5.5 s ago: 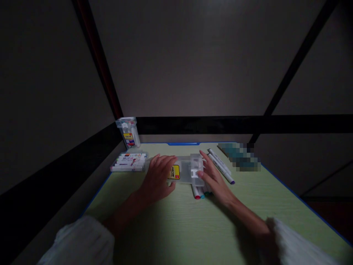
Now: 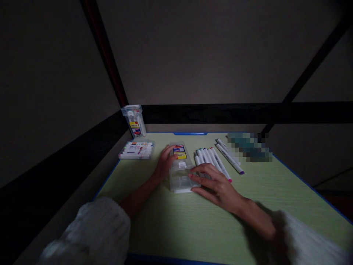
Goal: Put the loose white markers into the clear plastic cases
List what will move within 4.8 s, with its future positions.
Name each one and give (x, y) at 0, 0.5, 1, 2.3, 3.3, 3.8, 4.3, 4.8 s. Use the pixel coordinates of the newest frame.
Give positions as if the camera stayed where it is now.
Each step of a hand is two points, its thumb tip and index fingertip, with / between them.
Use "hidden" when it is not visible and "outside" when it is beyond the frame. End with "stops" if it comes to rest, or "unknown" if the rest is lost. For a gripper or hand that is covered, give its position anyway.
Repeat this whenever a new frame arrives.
left hand: (176, 155)/(177, 146) (176, 154)/(176, 146) (172, 150)/(174, 144) (171, 149)/(174, 145) unknown
right hand: (194, 191)/(187, 177) (197, 193)/(189, 183) (194, 211)/(192, 206) (192, 209)/(195, 211) (192, 208)/(195, 208) (193, 199)/(197, 199) (209, 171)/(210, 174) (222, 163)/(227, 169)

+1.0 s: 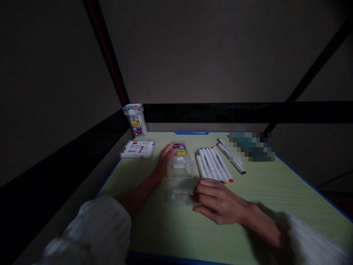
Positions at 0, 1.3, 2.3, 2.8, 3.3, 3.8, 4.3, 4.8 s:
white marker with pink ends: (223, 164) (223, 164) (223, 164) (223, 164) (223, 164) (223, 164) (221, 163) (219, 151)
right hand: (195, 210)/(193, 205) (193, 209)/(196, 211) (193, 208)/(196, 208) (194, 199)/(198, 199) (210, 170)/(211, 173) (224, 163)/(228, 169) (222, 165)/(227, 171) (220, 160)/(225, 165)

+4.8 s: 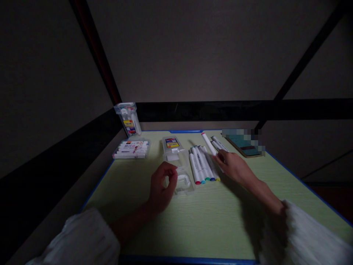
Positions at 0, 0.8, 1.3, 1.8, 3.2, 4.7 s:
white marker with pink ends: (212, 148) (194, 167) (194, 160) (195, 161) (186, 187) (185, 169)
left hand: (177, 175)/(176, 171) (179, 170)/(179, 167) (173, 164)/(173, 161) (174, 165)/(176, 162) (188, 193)/(193, 191) (183, 180)/(189, 171)
right hand: (214, 157)/(218, 162) (205, 168)/(207, 165) (206, 162)/(207, 157) (208, 162)/(208, 158) (192, 173)/(192, 164) (190, 185)/(186, 183)

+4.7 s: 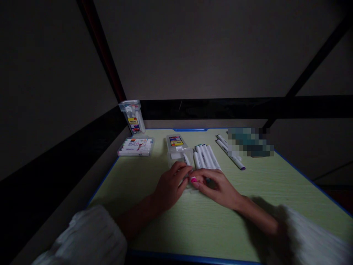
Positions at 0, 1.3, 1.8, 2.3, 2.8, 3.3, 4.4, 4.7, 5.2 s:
white marker with pink ends: (189, 167) (187, 160) (186, 158) stops
white marker with yellow ends: (214, 158) (214, 158) (214, 158) (214, 158) (214, 158) (214, 158) (219, 165) (220, 161) (207, 165)
left hand: (187, 178)/(193, 169) (184, 177)/(191, 165) (184, 177)/(190, 164) (184, 177)/(189, 164) (185, 176)/(190, 162) (182, 176)/(190, 170) (185, 182)/(192, 184) (185, 180)/(192, 182) (184, 174)/(180, 159)
right hand: (194, 183)/(190, 181) (196, 173)/(194, 171) (196, 172)/(193, 170) (198, 172)/(191, 167) (198, 171)/(190, 166) (219, 155)/(221, 159) (216, 163)/(220, 167) (216, 158)/(220, 165) (213, 170)/(217, 169)

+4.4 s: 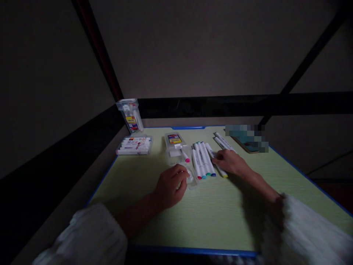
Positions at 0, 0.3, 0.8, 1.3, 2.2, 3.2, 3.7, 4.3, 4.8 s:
white marker with yellow ends: (216, 160) (216, 156) (203, 158) (195, 168) (194, 164) hidden hidden (183, 163) (181, 160)
left hand: (184, 178)/(191, 180) (184, 177)/(190, 179) (183, 170)/(178, 157) (184, 169)/(184, 164) (183, 170)/(181, 167) unknown
right hand: (213, 159)/(217, 164) (213, 155)/(218, 161) (211, 166)/(214, 165) (207, 173)/(209, 170) (211, 162)/(210, 158) (198, 175)/(199, 166) (199, 173)/(199, 163) (198, 174)/(197, 168) (197, 175)/(198, 173)

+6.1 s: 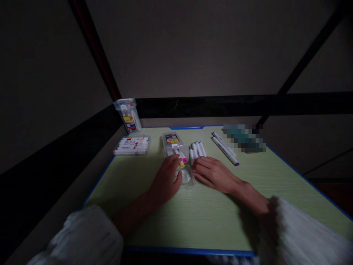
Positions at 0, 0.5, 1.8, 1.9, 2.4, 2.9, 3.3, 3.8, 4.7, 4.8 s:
white marker with purple ends: (225, 150) (225, 150) (225, 150) (225, 150) (225, 150) (219, 151) (216, 152) (211, 157) stops
white marker with dark ends: (224, 144) (224, 144) (224, 144) (224, 144) (224, 144) (220, 146) (217, 147) (214, 151) (214, 147) (213, 143)
left hand: (179, 172)/(185, 161) (179, 172)/(184, 158) (180, 173)/(183, 159) (180, 173)/(183, 159) (180, 173)/(186, 159) (179, 176)/(185, 169) (180, 176)/(186, 171) stops
right hand: (193, 174)/(194, 173) (193, 174)/(194, 174) (193, 174)/(193, 173) (193, 174)/(193, 173) (198, 166)/(197, 167) unknown

